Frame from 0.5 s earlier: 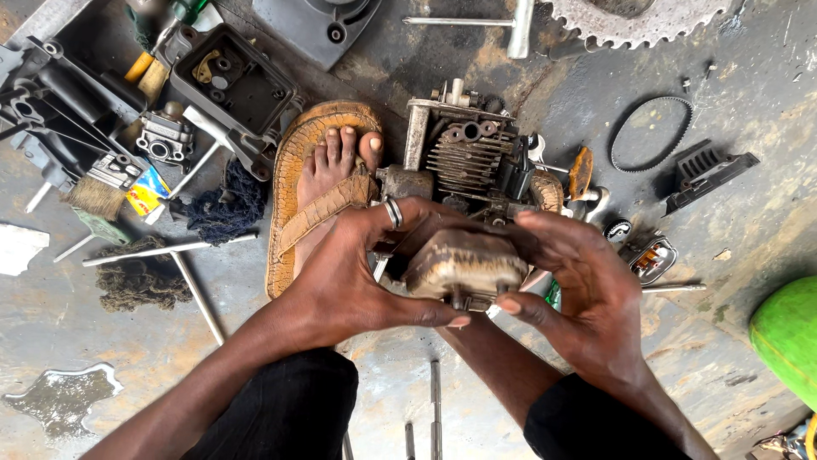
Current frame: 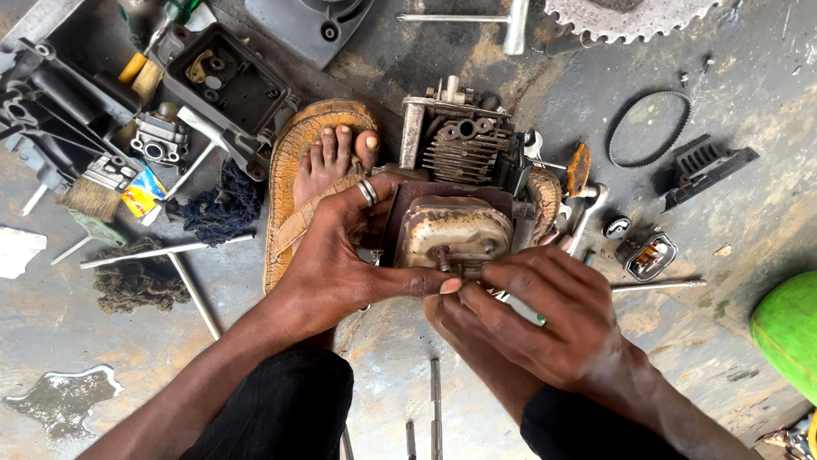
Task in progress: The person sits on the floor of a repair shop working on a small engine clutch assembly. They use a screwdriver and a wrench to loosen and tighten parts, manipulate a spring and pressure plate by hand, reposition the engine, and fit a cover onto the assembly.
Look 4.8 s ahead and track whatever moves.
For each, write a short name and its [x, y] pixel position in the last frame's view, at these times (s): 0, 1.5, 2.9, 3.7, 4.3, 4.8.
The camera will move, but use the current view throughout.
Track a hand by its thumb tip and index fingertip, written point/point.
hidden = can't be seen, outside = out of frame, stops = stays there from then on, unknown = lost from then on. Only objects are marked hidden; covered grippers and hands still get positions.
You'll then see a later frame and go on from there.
rusty metal muffler cover with dark backing plate: [453, 235] [466, 242] [485, 290] [485, 301] [463, 212] [466, 155]
left hand: [447, 286]/[441, 200] [452, 295]/[453, 201] [438, 323]/[453, 293] [443, 338]/[476, 260] [457, 207]/[448, 150] [472, 150]/[433, 93]
right hand: [460, 317]/[467, 286] [554, 282]/[585, 226] [493, 340]/[535, 304] [466, 305]/[522, 238] [505, 200]/[496, 157] [500, 137]/[499, 99]

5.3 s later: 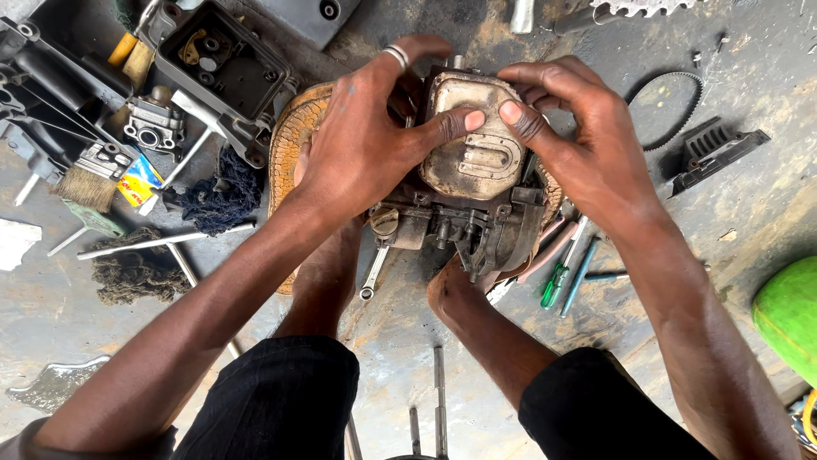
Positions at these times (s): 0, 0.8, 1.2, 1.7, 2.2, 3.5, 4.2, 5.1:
left hand: [480, 126]/[445, 60] [480, 120]/[454, 65] [478, 123]/[454, 68] [475, 135]/[464, 55] [468, 134]/[463, 54] [477, 127]/[457, 103] [474, 135]/[456, 97] [473, 127]/[472, 108]
right hand: [494, 110]/[495, 70] [493, 101]/[481, 70] [490, 101]/[481, 63] [483, 100]/[483, 63] [502, 123]/[498, 95] [486, 101]/[517, 102] [502, 123]/[498, 102] [480, 112]/[499, 94]

